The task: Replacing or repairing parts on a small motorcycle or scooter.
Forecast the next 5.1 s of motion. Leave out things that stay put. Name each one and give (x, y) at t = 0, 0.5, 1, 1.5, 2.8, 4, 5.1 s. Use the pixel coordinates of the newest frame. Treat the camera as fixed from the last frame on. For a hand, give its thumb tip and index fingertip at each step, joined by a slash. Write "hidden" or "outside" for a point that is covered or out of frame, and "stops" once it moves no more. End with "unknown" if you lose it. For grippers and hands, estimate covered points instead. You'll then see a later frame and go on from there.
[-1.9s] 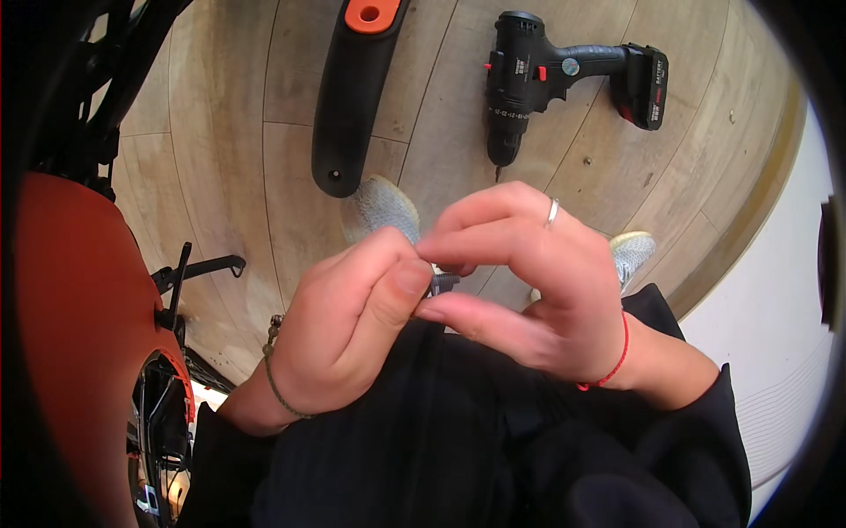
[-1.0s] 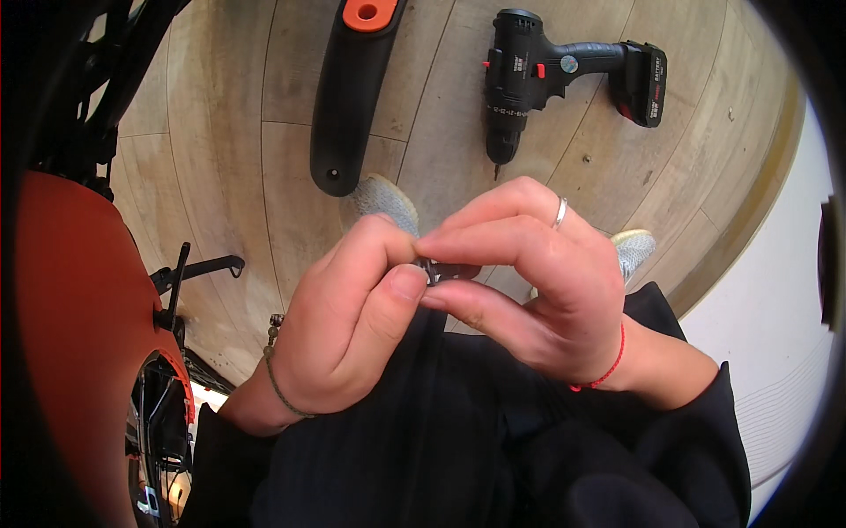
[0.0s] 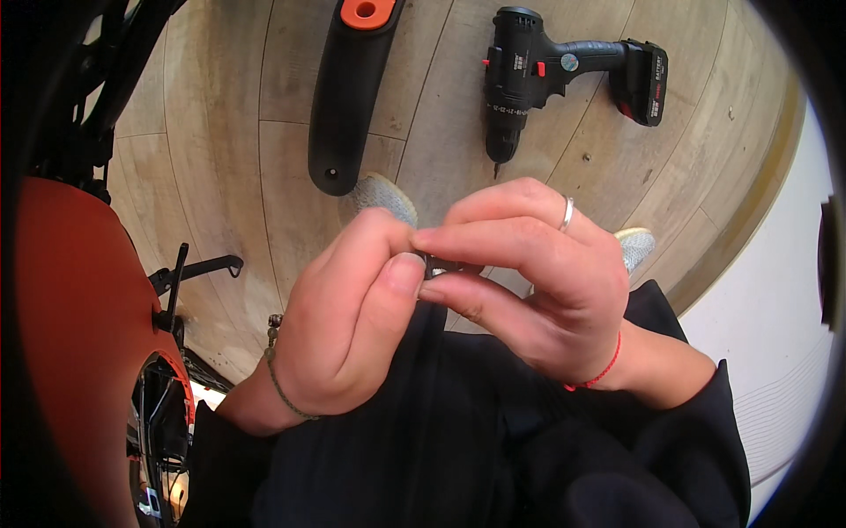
small dark metal fastener: (432, 267) (430, 265) (438, 257) (438, 239) hidden hidden hidden
left hand: (408, 262)/(423, 260) (407, 240)/(403, 274) (421, 248)/(422, 260) (417, 223)/(426, 258) unknown
right hand: (434, 289)/(435, 237) (436, 286)/(437, 233) (443, 277)/(440, 230) (438, 255)/(456, 230) (761, 358)/(766, 335) outside outside

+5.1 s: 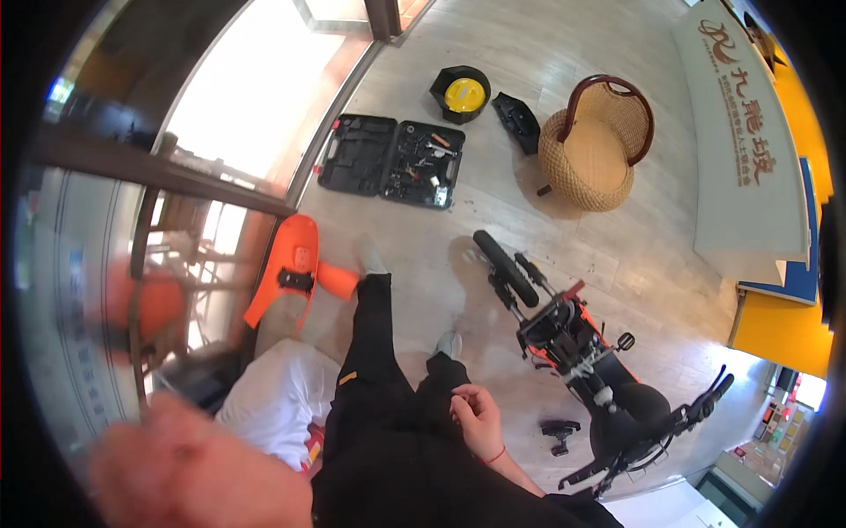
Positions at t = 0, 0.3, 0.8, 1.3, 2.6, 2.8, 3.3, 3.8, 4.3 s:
left hand: outside/(156, 523) (334, 248)/(334, 236) (367, 223)/(372, 220) (396, 211)/(397, 210) (398, 189)/(401, 183) (401, 179)/(404, 176) (396, 192)/(399, 188) (401, 200)/(401, 196) (402, 198)/(404, 194)
right hand: (455, 400)/(453, 395) (438, 293)/(434, 289) (419, 232)/(419, 234) (425, 216)/(427, 216) (425, 205)/(428, 204) (427, 209)/(429, 206) (422, 222)/(423, 221) stops

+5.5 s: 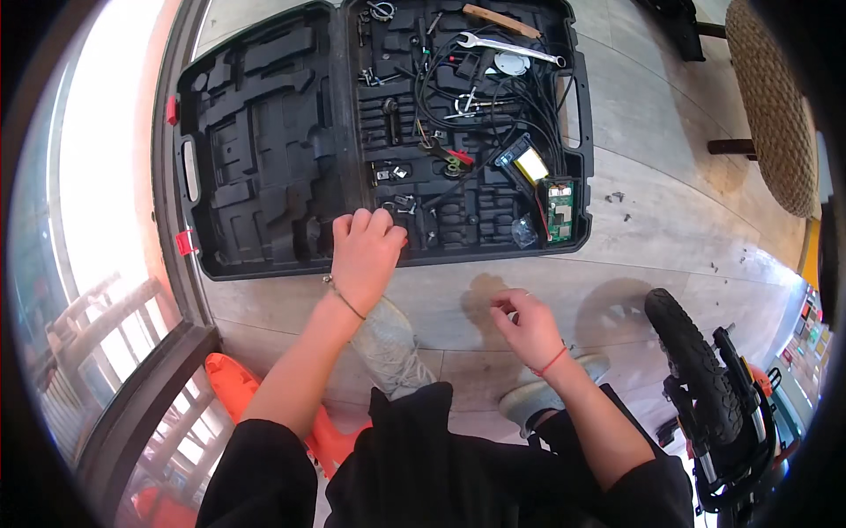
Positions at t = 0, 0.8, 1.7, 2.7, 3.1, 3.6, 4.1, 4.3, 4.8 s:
small dark metal fastener: hidden hidden hidden (497, 326) (489, 293) (458, 260) (431, 232) (422, 223) (423, 226)
green circuit board: (559, 211) (559, 211) (559, 211) (559, 211) (559, 211) (555, 213) (498, 214) (467, 206) (574, 206)
silver and yellow battery pack: (530, 165) (530, 165) (530, 165) (530, 165) (530, 165) (530, 165) (496, 173) (464, 166) (531, 209)
black cable bundle: (490, 92) (490, 92) (490, 92) (490, 92) (490, 92) (490, 92) (480, 99) (473, 86) (497, 102)
left hand: (399, 244)/(401, 235) (404, 238)/(403, 229) (412, 237)/(414, 222) (480, 329)/(488, 304) (472, 302)/(480, 288) (448, 248)/(446, 240) (429, 240)/(434, 236) (412, 226)/(418, 223) (415, 229)/(417, 226)
right hand: (495, 312)/(496, 304) (490, 312)/(489, 303) (497, 245)/(495, 250) (494, 335)/(516, 321) (488, 312)/(499, 289) (542, 238)/(572, 207) (465, 239)/(509, 206) (426, 231)/(471, 200) (551, 239)/(566, 213)

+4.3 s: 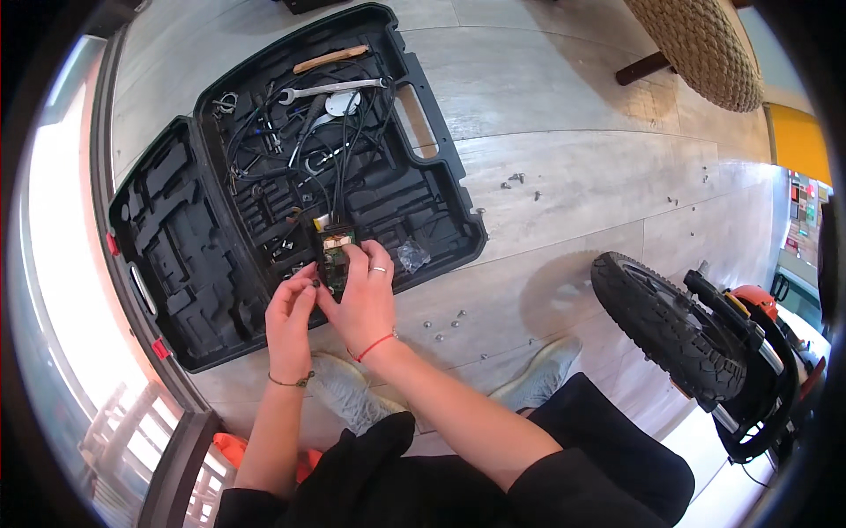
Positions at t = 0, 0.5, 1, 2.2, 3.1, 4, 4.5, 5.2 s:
small dark metal fastener: (316, 281) (322, 282) (339, 289) (350, 296) (375, 286) (356, 273) (366, 262) (359, 243)
green circuit board: (338, 257) (427, 223) (398, 245) stops
silver and yellow battery pack: (322, 223) (353, 255) stops
black cable bundle: (311, 143) (304, 168) stops
left hand: (308, 287)/(313, 282) (315, 287)/(317, 283) (337, 298)/(336, 292) (337, 307)/(337, 289) (351, 314)/(341, 292) (299, 272)/(291, 250) (268, 237)/(261, 214) (252, 206)/(248, 200)
right hand: (325, 285)/(352, 244) (445, 252)/(447, 222) (395, 260)/(376, 240) (356, 312)/(350, 286) (375, 297)/(369, 275) (362, 276)/(358, 266) (371, 266)/(366, 257) (363, 246)/(359, 239)

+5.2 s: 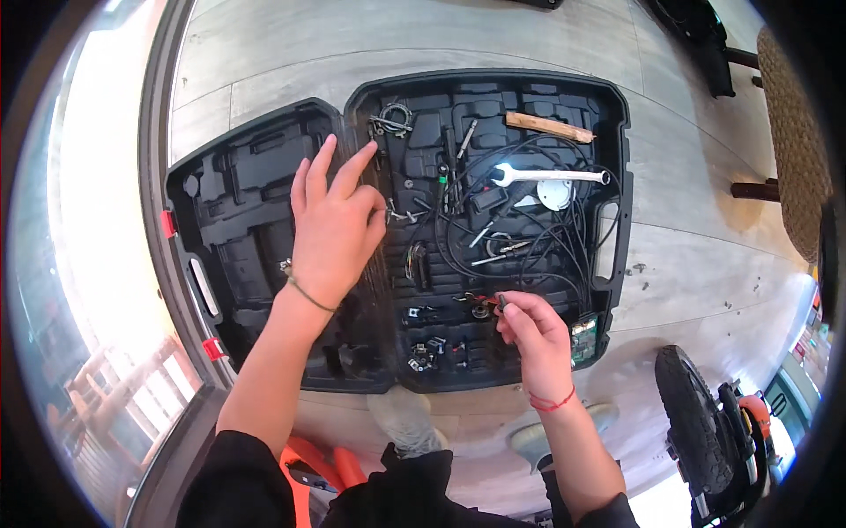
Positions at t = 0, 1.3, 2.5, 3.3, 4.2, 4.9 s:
small dark metal fastener: (501, 302) hidden (485, 411) (489, 412) (488, 409) (490, 403)
short silver bolt: hidden (474, 372) (475, 408) (479, 411) (478, 407) (480, 403)
left hand: (372, 214)/(371, 207) (453, 373)/(463, 357) (461, 414)/(462, 400) (466, 418)/(466, 402) (461, 411)/(463, 396) (462, 409)/(467, 391)
right hand: (507, 310)/(499, 296) (507, 383)/(493, 350) (468, 422)/(485, 392) (478, 421)/(485, 400) (478, 420)/(484, 398) (477, 418)/(484, 389)

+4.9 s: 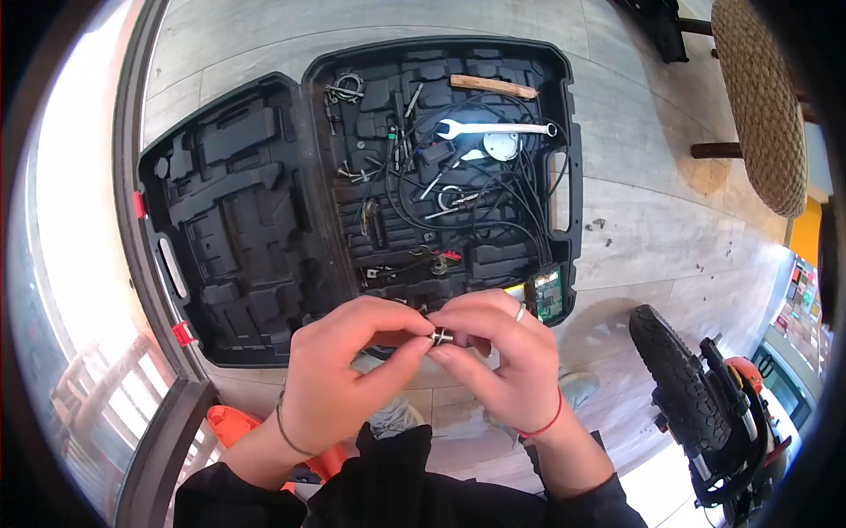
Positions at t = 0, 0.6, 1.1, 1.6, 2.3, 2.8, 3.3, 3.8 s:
left hand: (418, 345)/(420, 324) (416, 341)/(418, 319) (416, 345)/(415, 324) (416, 353)/(419, 333) (415, 356)/(416, 338) (417, 354)/(422, 337) (418, 356)/(428, 340) (427, 351)/(426, 323)

